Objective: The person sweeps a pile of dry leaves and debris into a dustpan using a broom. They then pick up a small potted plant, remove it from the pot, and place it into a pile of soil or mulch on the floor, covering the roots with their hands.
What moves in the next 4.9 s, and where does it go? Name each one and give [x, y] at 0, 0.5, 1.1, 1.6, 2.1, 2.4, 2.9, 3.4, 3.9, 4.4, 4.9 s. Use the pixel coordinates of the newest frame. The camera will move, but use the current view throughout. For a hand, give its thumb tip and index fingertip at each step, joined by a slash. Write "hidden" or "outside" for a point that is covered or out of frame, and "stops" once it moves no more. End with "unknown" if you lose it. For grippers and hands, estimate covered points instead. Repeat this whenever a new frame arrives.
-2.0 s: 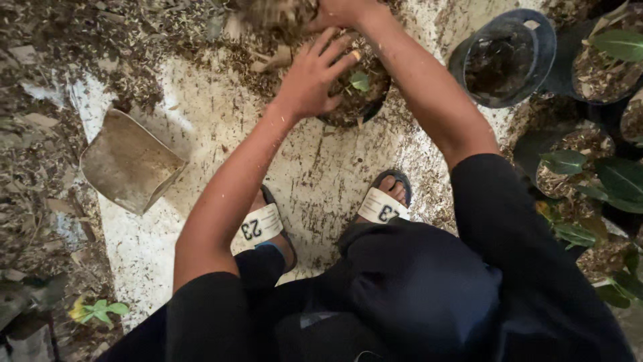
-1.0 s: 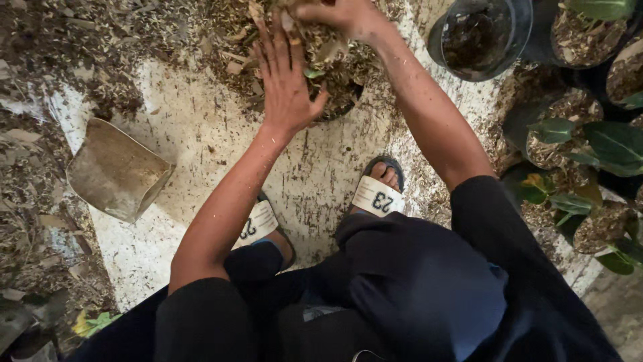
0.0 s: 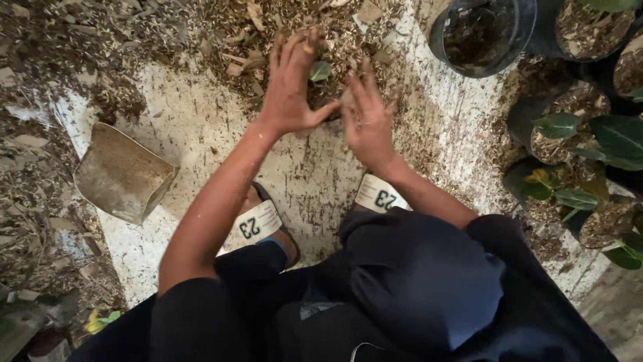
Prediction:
left hand: [338, 102]/[311, 40] [330, 87]/[319, 23] [334, 104]/[295, 27] [335, 97]/[289, 23] [336, 90]/[305, 42] [322, 93]/[333, 76] [335, 90]/[320, 50] [333, 91]/[309, 36] [329, 93]/[311, 50] [310, 113]/[293, 68] [301, 98]/[308, 44]
right hand: [342, 109]/[351, 74] [346, 97]/[339, 77] [378, 48]/[339, 11] [377, 70]/[381, 39] [333, 44]/[339, 0] [313, 26]/[304, 18] [333, 51]/[322, 17] [361, 107]/[360, 69] [334, 140]/[343, 111] [354, 126]/[353, 93] [352, 102]/[338, 68]

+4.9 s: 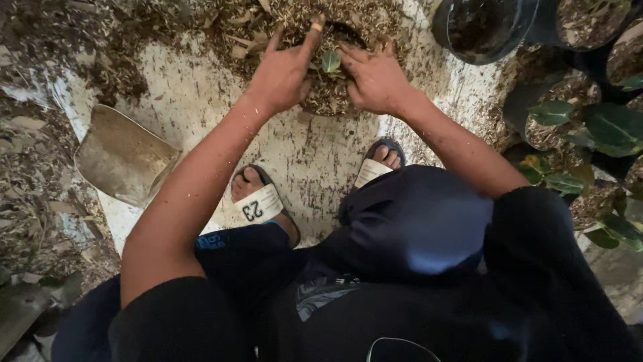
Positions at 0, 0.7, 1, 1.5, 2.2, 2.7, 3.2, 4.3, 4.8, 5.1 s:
left hand: [305, 80]/[315, 23] [314, 81]/[332, 27] [312, 90]/[312, 22] [318, 64]/[307, 36] [339, 95]/[308, 27] [270, 39]/[267, 4] [329, 42]/[314, 4] unknown
right hand: [355, 85]/[343, 49] [339, 95]/[341, 44] [346, 89]/[345, 44] [336, 107]/[337, 97] [378, 80]/[389, 57] [383, 57]/[381, 47] [364, 49]/[351, 43] outside [318, 7]/outside [317, 15]/[307, 4]

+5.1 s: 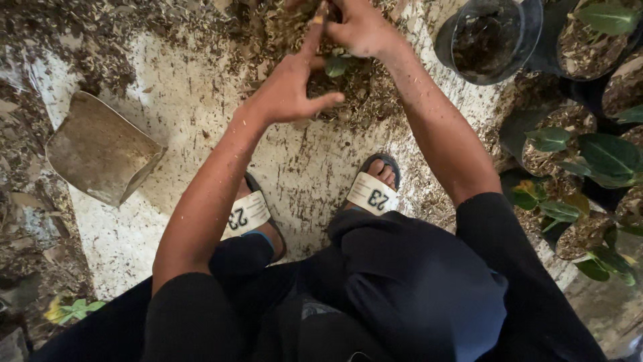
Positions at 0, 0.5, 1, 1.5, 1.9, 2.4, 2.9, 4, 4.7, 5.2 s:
left hand: [339, 99]/[312, 13] [328, 92]/[331, 27] [307, 63]/[325, 45] [321, 43]/outside [323, 52]/[303, 12] [320, 60]/[285, 19] [331, 54]/[319, 2] [322, 40]/outside [251, 49]/[221, 27] [267, 42]/[258, 12]
right hand: [320, 23]/[310, 10] [364, 82]/[356, 68] [345, 96]/[363, 62] [336, 28]/outside [339, 118]/[358, 88] [317, 132]/[339, 91] [350, 108]/[355, 92] [350, 80]/[345, 53] [411, 62]/[412, 43] [392, 45]/[375, 23]

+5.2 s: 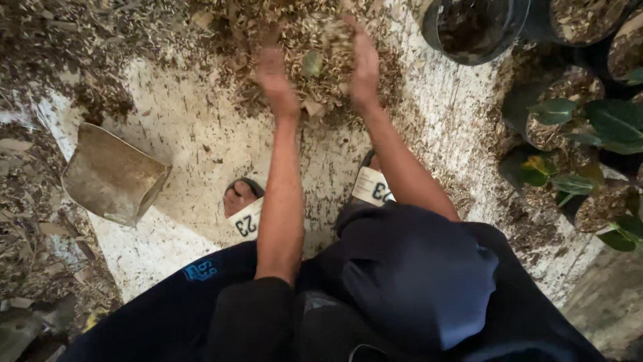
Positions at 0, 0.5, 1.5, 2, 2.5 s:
left hand: [252, 52]/[239, 24] [272, 55]/[264, 30] [384, 137]/[401, 118] [265, 47]/[245, 17] [258, 26]/[249, 23]
right hand: [377, 36]/[358, 16] [360, 73]/[366, 56] [523, 107]/[532, 97] [353, 55]/[373, 30] [279, 43]/[280, 44]

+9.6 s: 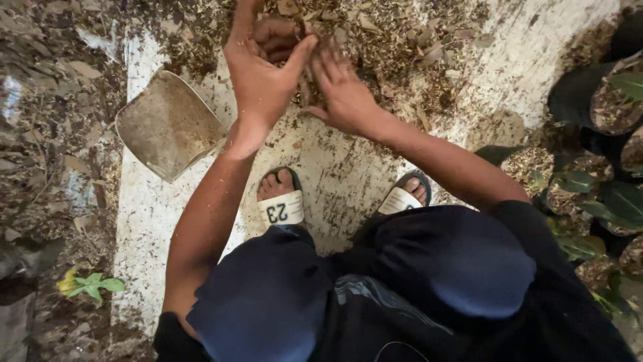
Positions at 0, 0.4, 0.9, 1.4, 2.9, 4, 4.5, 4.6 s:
dark blue-black plastic pot: [323, 65] [322, 58] [319, 56] [339, 69] [324, 65] stops
left hand: [306, 37]/outside [319, 31]/outside [319, 34]/outside [349, 47]/[333, 21] [304, 71]/[301, 23] [303, 67]/[308, 31] [309, 84]/[315, 62] [310, 84]/[316, 65]
right hand: [310, 100]/[319, 49] [314, 89]/[317, 71] [304, 103]/[297, 79] [341, 99]/[353, 47] [381, 51]/[378, 43] [360, 54]/[341, 31] unknown

